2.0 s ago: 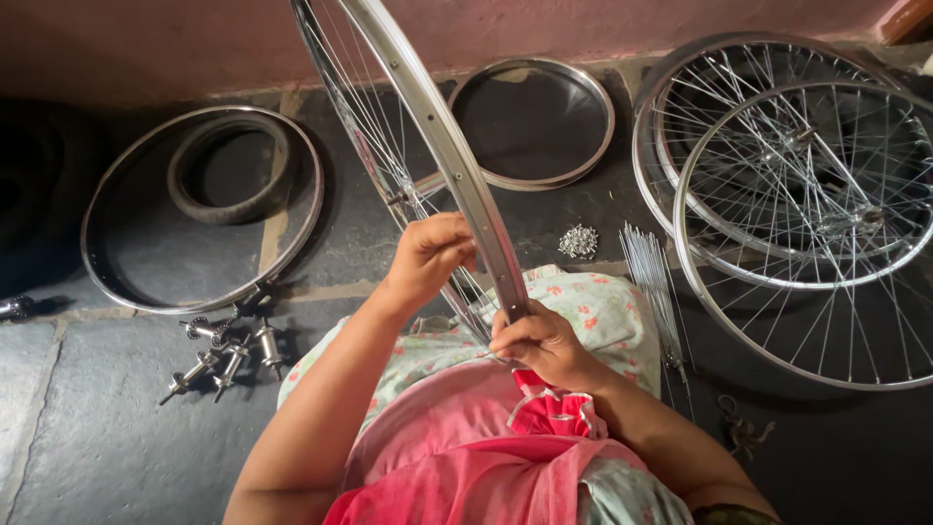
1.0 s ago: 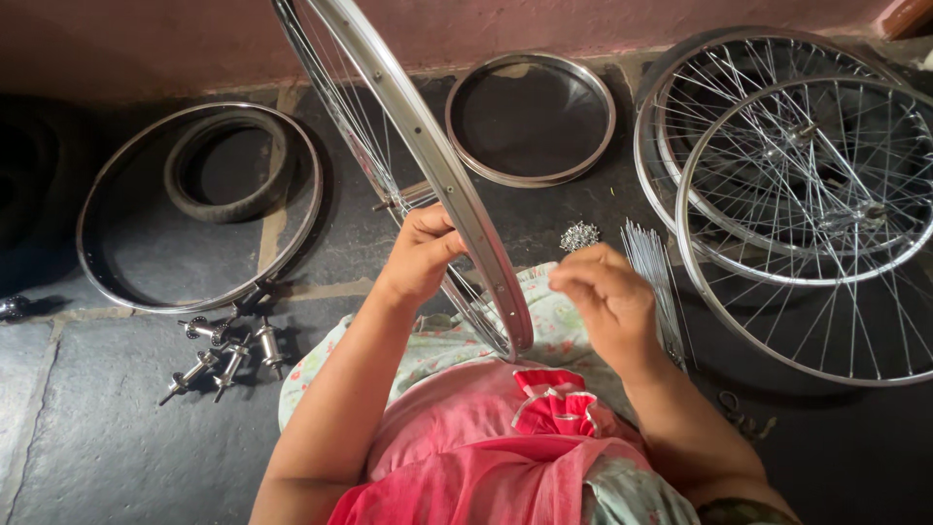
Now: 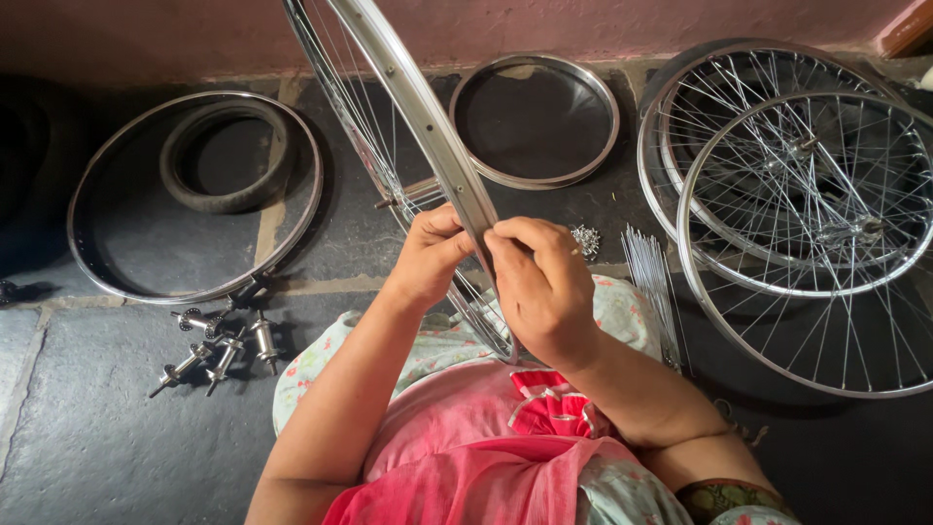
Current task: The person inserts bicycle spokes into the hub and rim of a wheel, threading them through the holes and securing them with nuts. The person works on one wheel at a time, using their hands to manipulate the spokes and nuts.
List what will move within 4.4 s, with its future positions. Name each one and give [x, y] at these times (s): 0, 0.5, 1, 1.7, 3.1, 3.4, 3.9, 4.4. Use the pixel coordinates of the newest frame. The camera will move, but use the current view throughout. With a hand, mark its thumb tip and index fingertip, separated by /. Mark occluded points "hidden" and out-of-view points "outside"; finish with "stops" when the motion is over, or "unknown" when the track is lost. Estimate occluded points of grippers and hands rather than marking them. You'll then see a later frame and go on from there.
small silver spoke nut: [490, 233] [491, 241] [485, 255] hidden hidden hidden hidden hidden
left hand: [478, 237]/[489, 228] [477, 235]/[490, 229] [476, 244]/[489, 244] [472, 260]/[483, 255] [470, 262]/[479, 256] [468, 253]/[487, 257] [477, 250]/[491, 224] [466, 245]/[494, 235]
right hand: [497, 247]/[493, 231] [498, 254]/[491, 241] [496, 270]/[487, 258] [515, 304]/[542, 291] [512, 309]/[525, 296] [510, 311]/[523, 297] [518, 308]/[531, 290] [509, 317]/[518, 283]

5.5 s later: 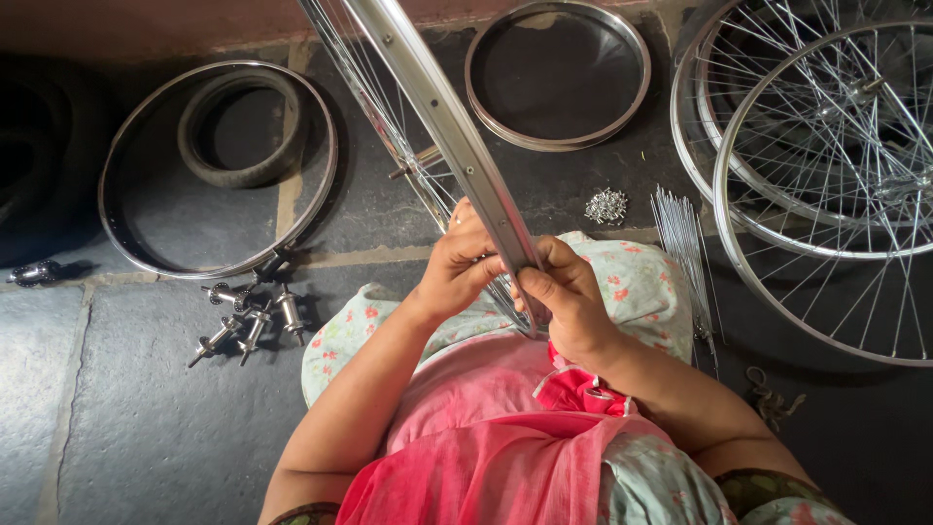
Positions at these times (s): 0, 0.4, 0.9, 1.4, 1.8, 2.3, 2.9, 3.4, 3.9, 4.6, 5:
partly laced bicycle wheel: [429, 156] [421, 145] [423, 155] [404, 156] [404, 163] [397, 162] [399, 147] [388, 140] stops
thin steel spoke: hidden hidden hidden hidden hidden hidden hidden [682, 218] [534, 159] [519, 157] [519, 159]
left hand: [515, 266]/[516, 259] [459, 242]/[449, 212] [418, 253]/[338, 185] [363, 284]/[311, 205] [375, 340]/[317, 293] [366, 351]/[294, 313] [338, 325]/[274, 262] [297, 303]/[232, 241] [289, 303]/[216, 236] [301, 302]/[236, 235] [304, 302]/[241, 236]
right hand: [527, 273]/[521, 270] [498, 269]/[482, 269] [388, 342]/[376, 334] [381, 364]/[370, 334] [459, 339]/[433, 299] [691, 299]/[713, 294] [701, 291]/[707, 288] [713, 263]/[722, 270] [618, 181]/[610, 174] [600, 174]/[592, 170] [594, 173]/[588, 169]

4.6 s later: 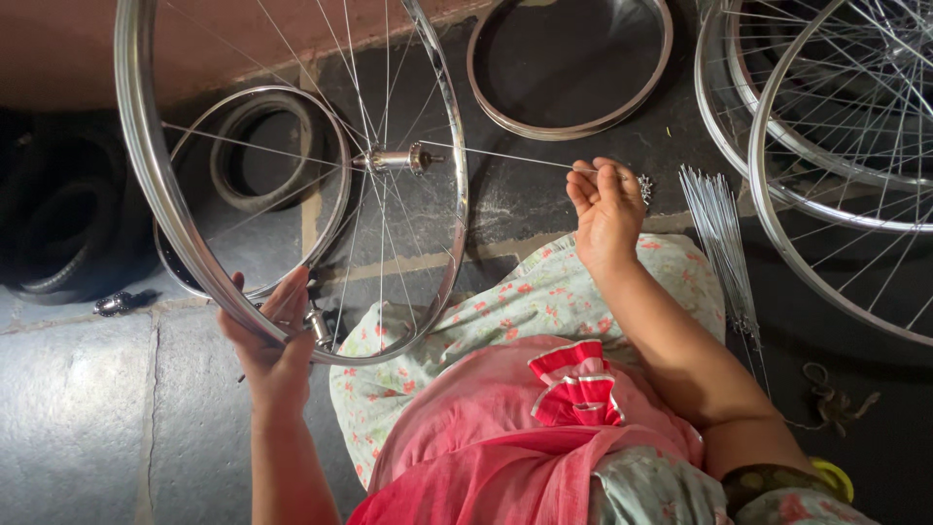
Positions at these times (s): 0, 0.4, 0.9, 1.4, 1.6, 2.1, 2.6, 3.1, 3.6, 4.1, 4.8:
partly laced bicycle wheel: [373, 160] [374, 160] [373, 161] [397, 164] [404, 163] [389, 173] [382, 177] [381, 176] [372, 179] [375, 175] [386, 183]
thin steel spoke: [518, 157] [518, 160] [470, 151] [378, 157] [374, 157] [333, 165] [313, 174] [298, 168] [286, 119] [288, 94] hidden
left hand: [307, 332]/[236, 277] [309, 332]/[241, 278] [318, 335]/[249, 282] [367, 339]/[297, 307] [341, 319]/[312, 271] [295, 160]/[297, 154] [286, 160]/[285, 157] [271, 149]/[265, 150] [237, 38]/[214, 93] [237, 33]/[249, 32] [217, 275]/[247, 214]
right hand: [607, 167]/[599, 162] [601, 165]/[594, 162] [573, 153]/[562, 152] [437, 156]/[456, 135] [437, 160]/[455, 133] [420, 179]/[424, 145] [414, 184]/[423, 157] [413, 183]/[420, 159] [407, 182]/[417, 158] [409, 182]/[419, 159] [432, 165]/[423, 160]

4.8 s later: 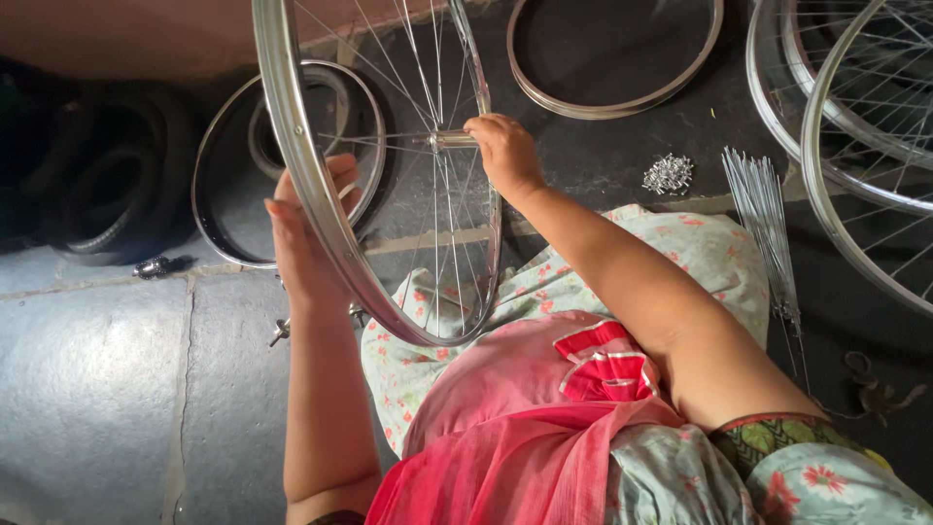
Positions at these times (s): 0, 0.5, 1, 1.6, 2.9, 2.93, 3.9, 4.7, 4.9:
partly laced bicycle wheel: [439, 140] [439, 142] [449, 124] [450, 98] [441, 109] [441, 109] [473, 132] stops
small silver spoke nut: hidden hidden hidden hidden hidden hidden hidden [615, 225] [590, 205]
left hand: [289, 207]/[312, 156] [387, 234]/[361, 194] [378, 246]/[342, 192] [384, 236]/[357, 162] [406, 232]/[387, 157] [412, 230]/[392, 155] [563, 182]/[574, 176] [530, 181]/[542, 176] [535, 182]/[544, 174]
right hand: [477, 132]/[468, 126] [478, 139]/[466, 127] [691, 173]/[684, 161] [694, 173]/[700, 170] [662, 156]/[667, 149] [657, 156]/[660, 150] [565, 308]/[559, 304] [623, 242]/[612, 228] [599, 203]/[601, 189]

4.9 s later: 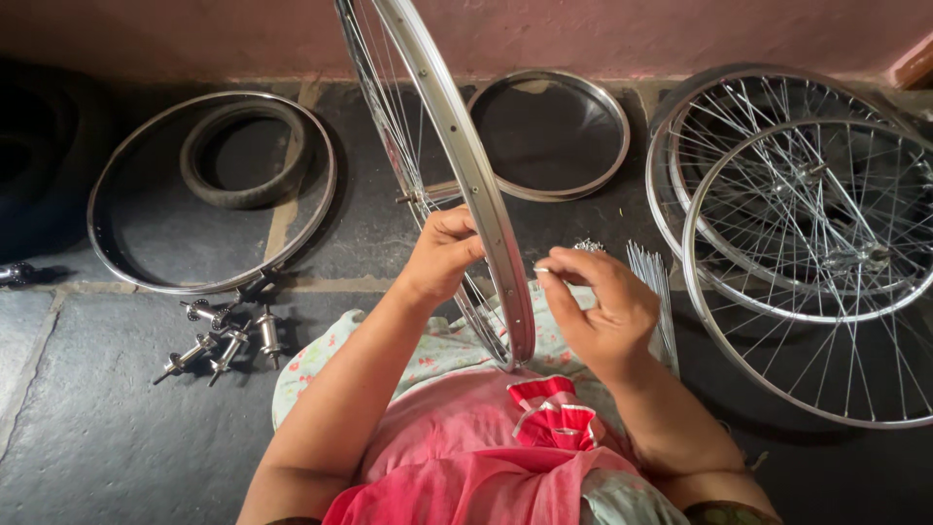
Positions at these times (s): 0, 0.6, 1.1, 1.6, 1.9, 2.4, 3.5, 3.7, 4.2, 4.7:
small silver spoke nut: [542, 270] [494, 233] [499, 236] [493, 234] [492, 248] [496, 251] hidden hidden hidden hidden
left hand: [490, 244]/[498, 239] [490, 239]/[501, 230] [487, 242]/[496, 235] [487, 240]/[496, 234] [486, 246]/[497, 238] [484, 248]/[499, 248] [483, 248]/[495, 259] [479, 255]/[490, 255] [477, 259]/[489, 257] [481, 245]/[491, 247]
right hand: [549, 269]/[554, 257] [504, 250]/[499, 232] [505, 255]/[501, 236] [503, 251]/[496, 233] [496, 263]/[491, 252] [509, 272]/[495, 253] [511, 331]/[533, 291] [510, 336]/[531, 295] [508, 339]/[527, 298] [517, 338]/[532, 300]

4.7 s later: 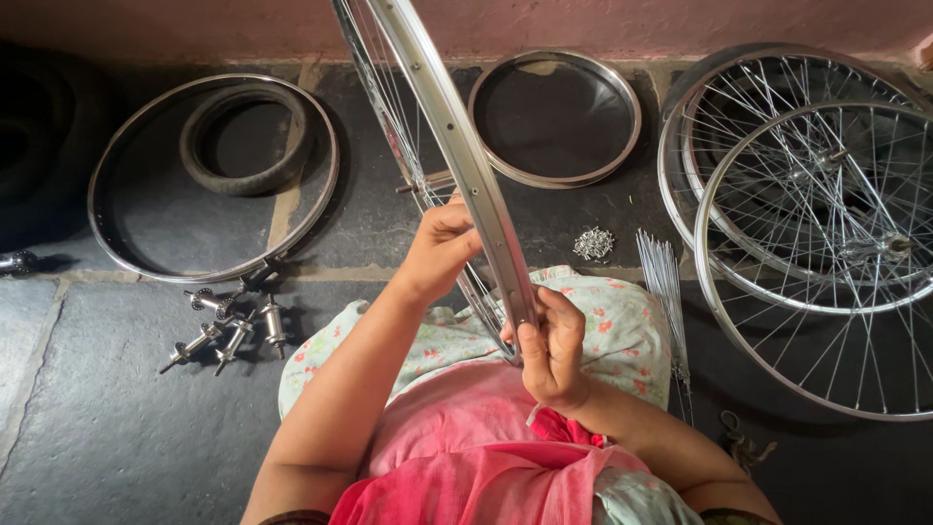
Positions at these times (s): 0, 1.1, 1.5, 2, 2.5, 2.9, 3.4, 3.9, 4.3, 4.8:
left hand: [491, 235]/[501, 237] [485, 251]/[495, 228] [498, 301]/[504, 279] [501, 300]/[512, 286] [462, 214]/[462, 193] [470, 196]/[477, 194] [385, 221]/[340, 150] [366, 308]/[346, 261] [377, 344]/[351, 317] [389, 346]/[351, 325]
right hand: [527, 330]/[543, 291] [530, 305]/[536, 273] [516, 302]/[521, 301] [518, 307]/[521, 305] [523, 305]/[525, 305] [519, 303]/[520, 298] [479, 324]/[468, 294] [661, 337]/[691, 327] [675, 329]/[685, 325] [698, 344]/[701, 350]

